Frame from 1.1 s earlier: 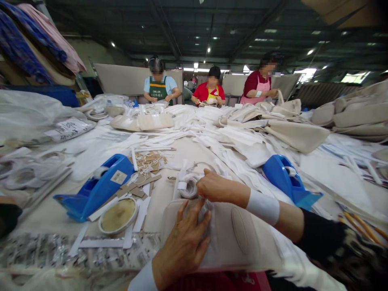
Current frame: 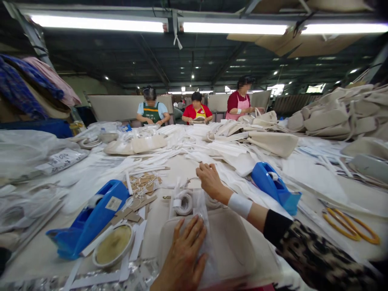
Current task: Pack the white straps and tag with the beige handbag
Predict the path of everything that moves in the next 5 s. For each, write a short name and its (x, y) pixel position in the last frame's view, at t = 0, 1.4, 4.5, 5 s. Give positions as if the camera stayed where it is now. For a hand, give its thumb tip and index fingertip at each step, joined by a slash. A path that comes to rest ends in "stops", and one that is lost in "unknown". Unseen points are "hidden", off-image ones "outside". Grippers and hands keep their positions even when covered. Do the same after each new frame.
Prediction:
beige handbag with coiled straps attached: (206, 242) (218, 232) hidden hidden
left hand: (201, 255)/(210, 229) (232, 201)/(235, 200) unknown
right hand: (202, 178)/(198, 177) (230, 221)/(229, 206) (175, 161)/(170, 164) (160, 155)/(155, 154)

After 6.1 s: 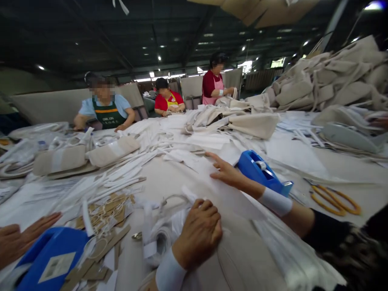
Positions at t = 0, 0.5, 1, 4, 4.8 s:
beige handbag with coiled straps attached: (209, 271) (214, 257) (217, 258) (220, 223) (217, 263)
left hand: (221, 222)/(219, 231) (219, 221)/(220, 228) (217, 219)/(224, 218) (220, 213)/(220, 218) (225, 221)/(223, 227)
right hand: (212, 177)/(204, 158) (221, 226)/(205, 213) (226, 223)/(213, 200) (222, 237)/(226, 225) (222, 231)/(227, 231)

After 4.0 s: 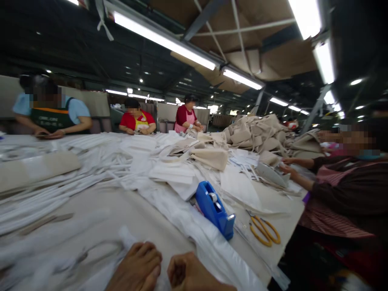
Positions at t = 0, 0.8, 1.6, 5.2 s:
beige handbag with coiled straps attached: (159, 283) outside outside outside
left hand: (160, 267)/(161, 273) (165, 278)/(162, 288) (166, 283)/(161, 287) outside
right hand: outside/(168, 283) outside outside/(163, 275) unknown

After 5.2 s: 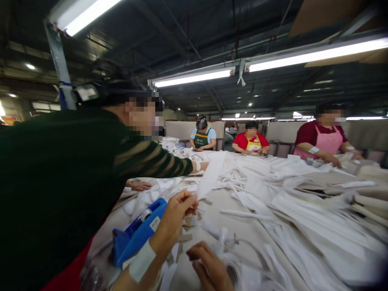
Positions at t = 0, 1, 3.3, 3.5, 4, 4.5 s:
beige handbag with coiled straps attached: (236, 283) outside outside outside outside outside
white foam wrapping strip: (209, 178) outside outside outside outside outside
left hand: (197, 196)/(193, 203) outside outside outside outside/(191, 272) outside/(208, 274)
right hand: (198, 258)/(189, 251) outside (196, 281)/outside (199, 281)/outside (198, 282)/outside (193, 283)/outside

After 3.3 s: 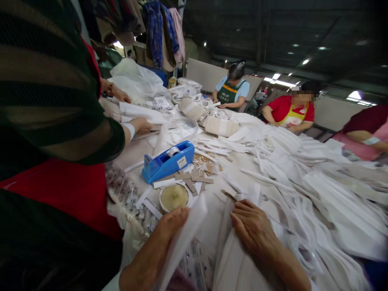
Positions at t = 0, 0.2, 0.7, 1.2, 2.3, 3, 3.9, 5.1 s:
beige handbag with coiled straps attached: (252, 267) (242, 257) (250, 261) (259, 282) (266, 287) outside (313, 273) hidden
white foam wrapping strip: (185, 238) (196, 250) (206, 248) (200, 269) (206, 269) (207, 254) hidden hidden
left hand: (188, 212)/(195, 215) (196, 236)/(203, 216) (213, 227)/(223, 207) (226, 221)/(232, 211) (209, 256)/(214, 250) (215, 257)/(219, 251) (223, 227)/(224, 211) (235, 242)/(225, 212)
right hand: (233, 216)/(238, 234) (237, 217)/(243, 235) (235, 217)/(239, 234) (226, 215)/(228, 228) (219, 236)/(227, 241) (215, 230)/(222, 238) (234, 211)/(226, 214) outside/(319, 270)

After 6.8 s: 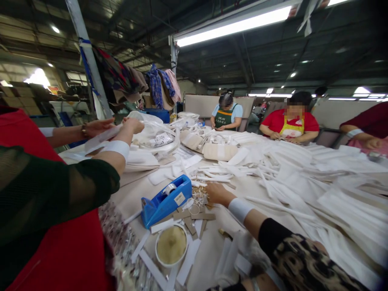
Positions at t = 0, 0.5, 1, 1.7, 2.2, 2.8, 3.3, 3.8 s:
small brown hang tag: hidden (212, 182) (262, 181) outside outside outside outside outside
right hand: (209, 199)/(207, 195) (215, 172)/(215, 172) (270, 168)/(275, 168) outside outside outside outside outside

